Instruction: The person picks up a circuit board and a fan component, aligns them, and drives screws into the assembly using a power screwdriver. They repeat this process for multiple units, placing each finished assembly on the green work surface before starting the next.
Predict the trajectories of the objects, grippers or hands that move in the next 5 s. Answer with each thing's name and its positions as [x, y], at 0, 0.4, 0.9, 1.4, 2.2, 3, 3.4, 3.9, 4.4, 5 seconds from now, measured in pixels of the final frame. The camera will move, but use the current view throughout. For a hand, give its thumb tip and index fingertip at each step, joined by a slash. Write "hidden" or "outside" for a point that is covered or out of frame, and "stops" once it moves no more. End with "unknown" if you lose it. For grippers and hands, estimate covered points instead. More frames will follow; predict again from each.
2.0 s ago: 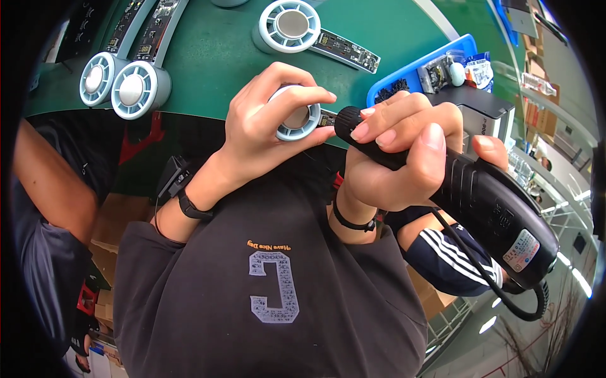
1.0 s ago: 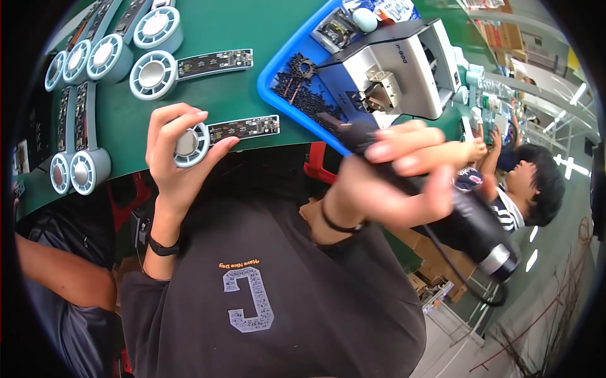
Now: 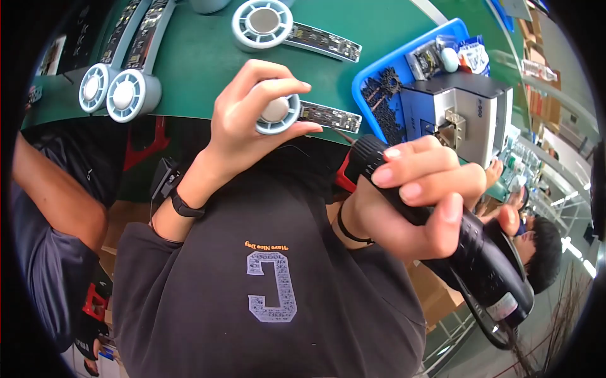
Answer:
black power screwdriver: [454, 236] [435, 190] [420, 203] [416, 229] [452, 205] [443, 183] [459, 199] [510, 220] [512, 185] [468, 178]
light blue fan with circuit board: [301, 112] [298, 110] [297, 111] [297, 111] outside hidden hidden hidden hidden hidden
light blue fan with circuit board: [292, 33] [292, 33] [292, 33] [292, 33] outside outside outside hidden hidden hidden
light blue fan with circuit board: [208, 5] [208, 5] [208, 5] [208, 5] hidden outside outside [278, 104] [304, 104] [305, 107]
left hand: [313, 124]/[306, 84] [311, 125]/[310, 90] [309, 126]/[311, 93] [295, 120]/[301, 92] [396, 4]/outside outside [281, 26]/outside [289, 113]/[294, 103] [304, 113]/[306, 106] [310, 119]/[302, 113]
right hand: [464, 211]/[519, 199] [394, 146]/[378, 140] [373, 147]/[444, 133] [367, 169]/[439, 165] [429, 178]/[466, 167] [417, 153]/[447, 146] [444, 170]/[469, 161] [517, 208]/[534, 209] [506, 157]/[530, 150] [444, 134]/[436, 130]

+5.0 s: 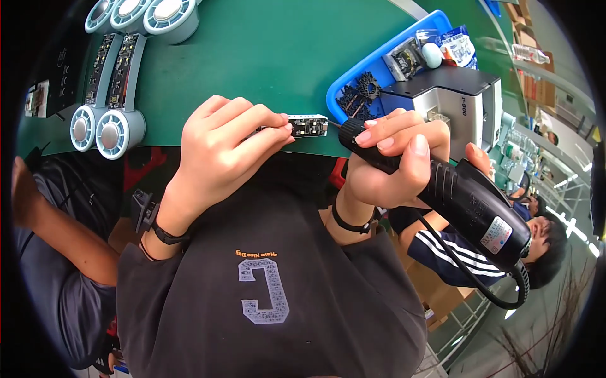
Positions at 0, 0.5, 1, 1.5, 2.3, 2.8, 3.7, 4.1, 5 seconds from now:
black power screwdriver: [445, 187] [442, 184] [445, 171] [440, 180] [423, 223] [501, 197] [436, 204] [433, 199] [409, 223]
right hand: [416, 143]/[409, 138] [419, 140]/[467, 118] [413, 127]/[469, 109] [403, 137]/[464, 121] [410, 181]/[462, 184] [504, 170]/[531, 169] [419, 175]/[426, 151] [410, 165]/[412, 145] [387, 177]/[444, 181]

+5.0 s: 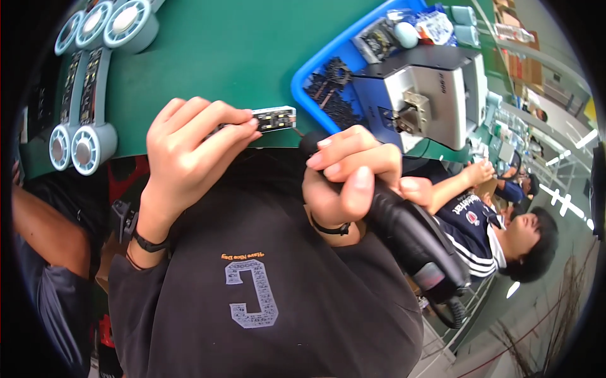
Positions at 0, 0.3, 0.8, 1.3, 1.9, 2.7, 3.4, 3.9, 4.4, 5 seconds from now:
black power screwdriver: [390, 215] [466, 219] [500, 167] [406, 220] [389, 193] [378, 164] [496, 196] [487, 191] [376, 237] [351, 239]
light blue fan with circuit board: [241, 124] [247, 124] [263, 124] [249, 129] [249, 127] [250, 127] [244, 127] [241, 128] [251, 128] [254, 127]
left hand: [254, 133]/[246, 129] [255, 133]/[251, 127] [267, 133]/[266, 124] [265, 130]/[245, 93] [266, 131]/[249, 101] [264, 130]/[250, 102] [257, 130]/[241, 103] [261, 133]/[241, 102] [267, 137]/[249, 105] [263, 136]/[249, 109]
right hand: [362, 167]/[427, 166] [479, 201]/[511, 194] [491, 135]/[521, 131] [393, 196]/[438, 147] [347, 149]/[378, 97] [305, 109]/[377, 70] [500, 172]/[514, 160] [486, 158]/[503, 143] [328, 189]/[440, 156] [274, 172]/[354, 168]

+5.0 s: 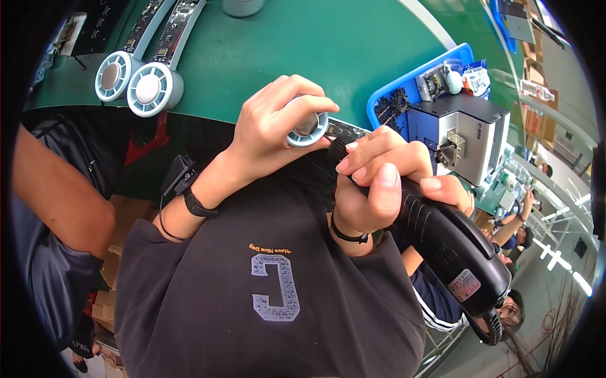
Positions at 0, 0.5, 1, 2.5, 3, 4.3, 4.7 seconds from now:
black power screwdriver: [428, 225] [417, 223] [444, 237] [509, 206] [479, 228] [455, 210] [498, 212]
light blue fan with circuit board: [325, 127] [329, 125] [321, 48] stops
light blue fan with circuit board: [164, 62] [164, 62] [164, 62] [335, 124] [340, 131] [345, 129] [349, 129]
left hand: [325, 137]/[329, 109] [321, 133]/[329, 105] [316, 72]/[319, 29] [313, 131]/[330, 119] [336, 138]/[339, 127] stops
right hand: [374, 167]/[439, 176] [392, 174]/[441, 179] [443, 219]/[468, 201] [503, 170]/[527, 173] [487, 202]/[504, 186] [457, 180]/[486, 181] [506, 195]/[523, 198]

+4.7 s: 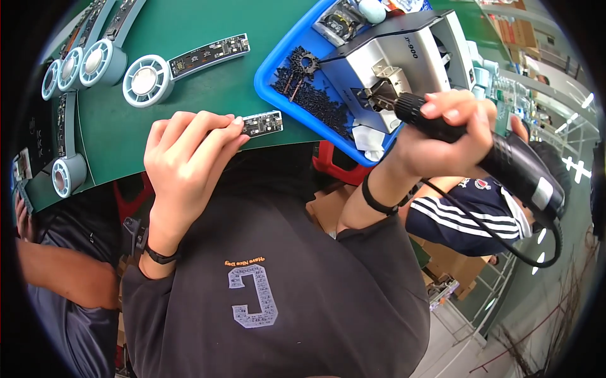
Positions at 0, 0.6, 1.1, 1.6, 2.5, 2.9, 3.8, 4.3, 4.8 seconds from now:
black power screwdriver: [488, 151] [425, 205] [381, 163] [410, 224] [385, 235] [405, 204] [389, 186] [387, 190] [383, 209]
light blue fan with circuit board: [232, 129] [227, 132] [225, 133] [207, 140] [213, 140] [214, 138] [219, 137] stops
left hand: [240, 135]/[235, 126] [243, 136]/[234, 127] [243, 136]/[236, 127] [257, 169]/[253, 145] [255, 165]/[250, 155] [249, 145]/[249, 126] [250, 138]/[247, 126] [250, 139]/[246, 126] [241, 140]/[245, 128]
right hand: [489, 124]/[519, 120] [415, 170]/[439, 141] [323, 132]/[343, 104] [421, 227]/[485, 192] [378, 237]/[457, 198] [390, 186]/[462, 146] [351, 147]/[428, 115] [336, 141]/[406, 121] [331, 156]/[393, 142]

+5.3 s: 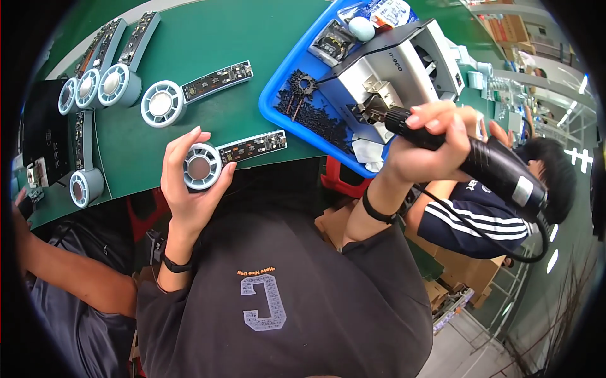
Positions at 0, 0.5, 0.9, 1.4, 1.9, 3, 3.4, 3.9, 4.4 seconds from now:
black power screwdriver: [473, 159] [420, 199] [310, 177] [299, 175] [318, 182] [381, 228] [293, 206] [299, 222] [298, 217]
light blue fan with circuit board: [223, 157] [232, 152] stops
left hand: [229, 161]/[203, 130] [240, 153]/[217, 124] [243, 154]/[220, 125] [243, 155]/[220, 127] [243, 156]/[222, 128] [246, 155]/[225, 127] [245, 157]/[221, 129] [245, 159]/[222, 131] [241, 164]/[226, 138]
right hand: [469, 127]/[499, 115] [411, 163]/[460, 121] [266, 150]/[307, 77] [233, 147]/[265, 102] [234, 148]/[274, 111] [379, 185]/[437, 135] [254, 177]/[286, 132] [243, 174]/[286, 144] [229, 173]/[262, 153]

